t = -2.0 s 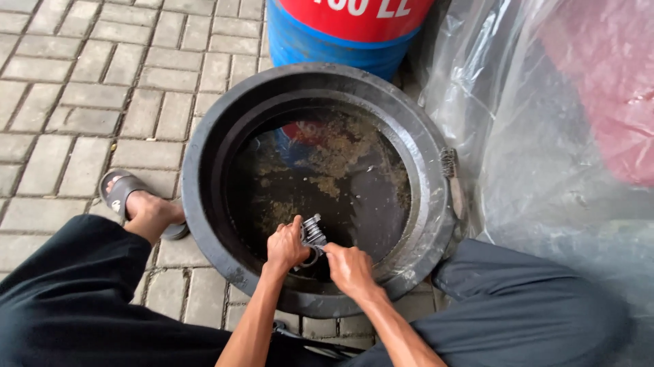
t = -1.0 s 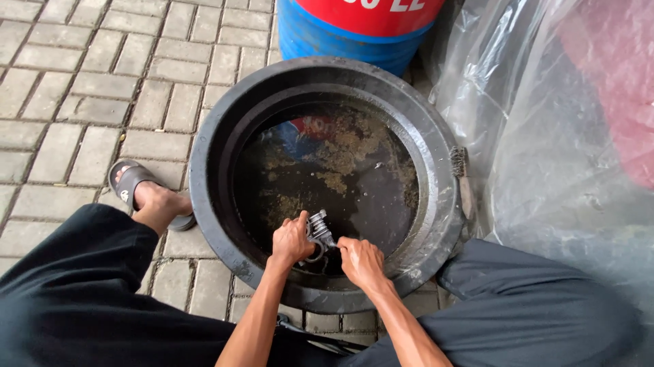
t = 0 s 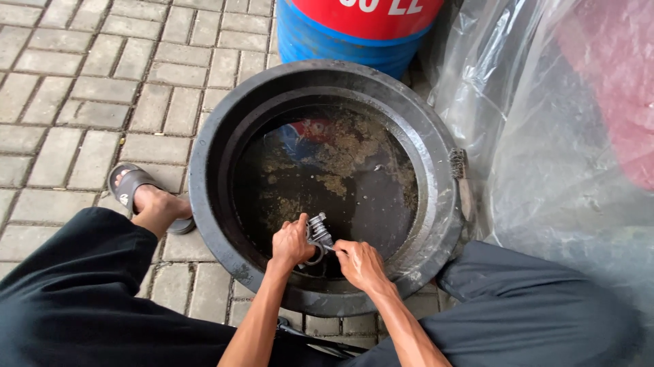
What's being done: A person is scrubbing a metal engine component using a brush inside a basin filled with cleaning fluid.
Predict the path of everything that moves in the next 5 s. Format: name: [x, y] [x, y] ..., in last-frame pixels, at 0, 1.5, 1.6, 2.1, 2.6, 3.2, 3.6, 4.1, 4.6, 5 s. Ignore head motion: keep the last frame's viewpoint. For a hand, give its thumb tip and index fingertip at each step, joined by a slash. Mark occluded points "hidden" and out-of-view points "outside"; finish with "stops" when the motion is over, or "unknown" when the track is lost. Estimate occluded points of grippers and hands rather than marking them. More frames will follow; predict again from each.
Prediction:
small thin cleaning brush: [334, 249] [340, 248] [356, 237] [358, 236] [370, 225] [347, 218] [368, 225] [350, 229] [352, 235] [361, 241]
right hand: [339, 254]/[333, 254] [347, 252]/[341, 250] [361, 245]/[351, 242] [357, 242]/[355, 244] [366, 211]/[356, 205] [338, 208]/[329, 217] [361, 214]/[349, 224] [337, 216]/[326, 231] [344, 217]/[332, 231] [351, 221]/[346, 236]

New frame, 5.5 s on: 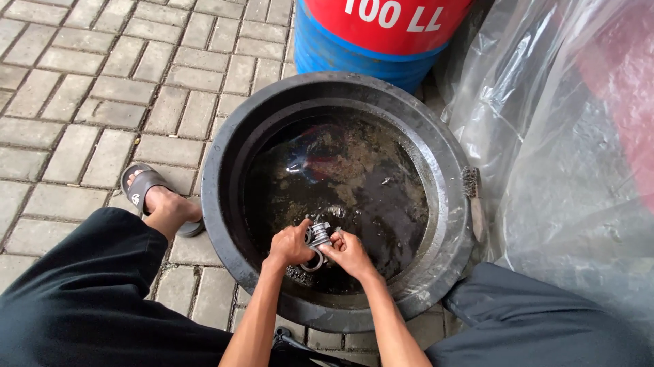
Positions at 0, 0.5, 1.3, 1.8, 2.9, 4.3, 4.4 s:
small thin cleaning brush: [337, 234] [335, 236] [337, 243] [336, 244] [336, 245] [337, 254] [335, 254]
right hand: [321, 247]/[328, 242] [324, 256]/[332, 247] [328, 256]/[334, 253] [324, 254]/[335, 254] [326, 255]/[339, 256] [341, 257]/[344, 269] [340, 252]/[345, 264]

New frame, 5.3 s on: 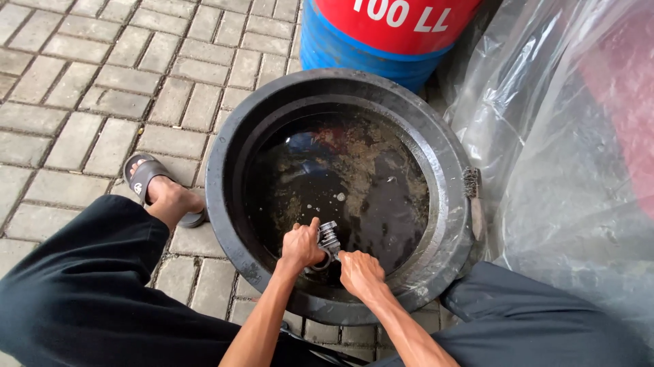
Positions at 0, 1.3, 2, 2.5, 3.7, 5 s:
right hand: [349, 263]/[340, 262] [339, 252]/[344, 265] [343, 251]/[346, 267] [351, 260]/[345, 260] [351, 262]/[340, 260] [351, 257]/[337, 247]

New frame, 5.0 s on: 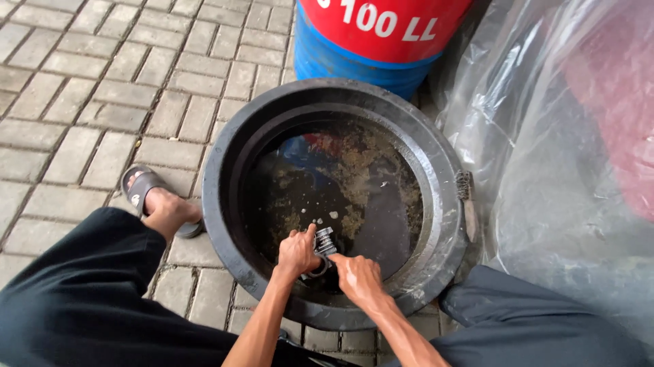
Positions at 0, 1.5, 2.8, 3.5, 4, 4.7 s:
small thin cleaning brush: [328, 257] [326, 258] [331, 262] [338, 258] [328, 256] [340, 250]

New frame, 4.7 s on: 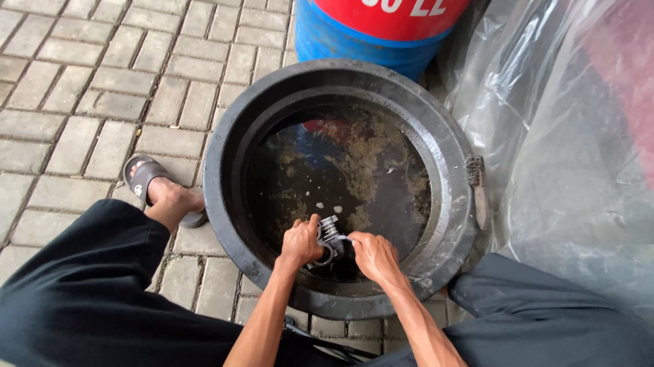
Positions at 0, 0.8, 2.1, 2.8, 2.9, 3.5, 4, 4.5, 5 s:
small thin cleaning brush: [346, 239] [337, 252] [345, 249] [348, 244] [346, 247] [341, 249] [344, 241] [340, 240] [376, 226]
right hand: [355, 240]/[348, 237] [344, 255]/[333, 254] [348, 250]/[337, 250] [352, 246]/[343, 244] [350, 250]/[340, 249] [343, 264]/[337, 261] [352, 249]/[344, 246] [351, 246]/[341, 244] [382, 232]/[372, 235]

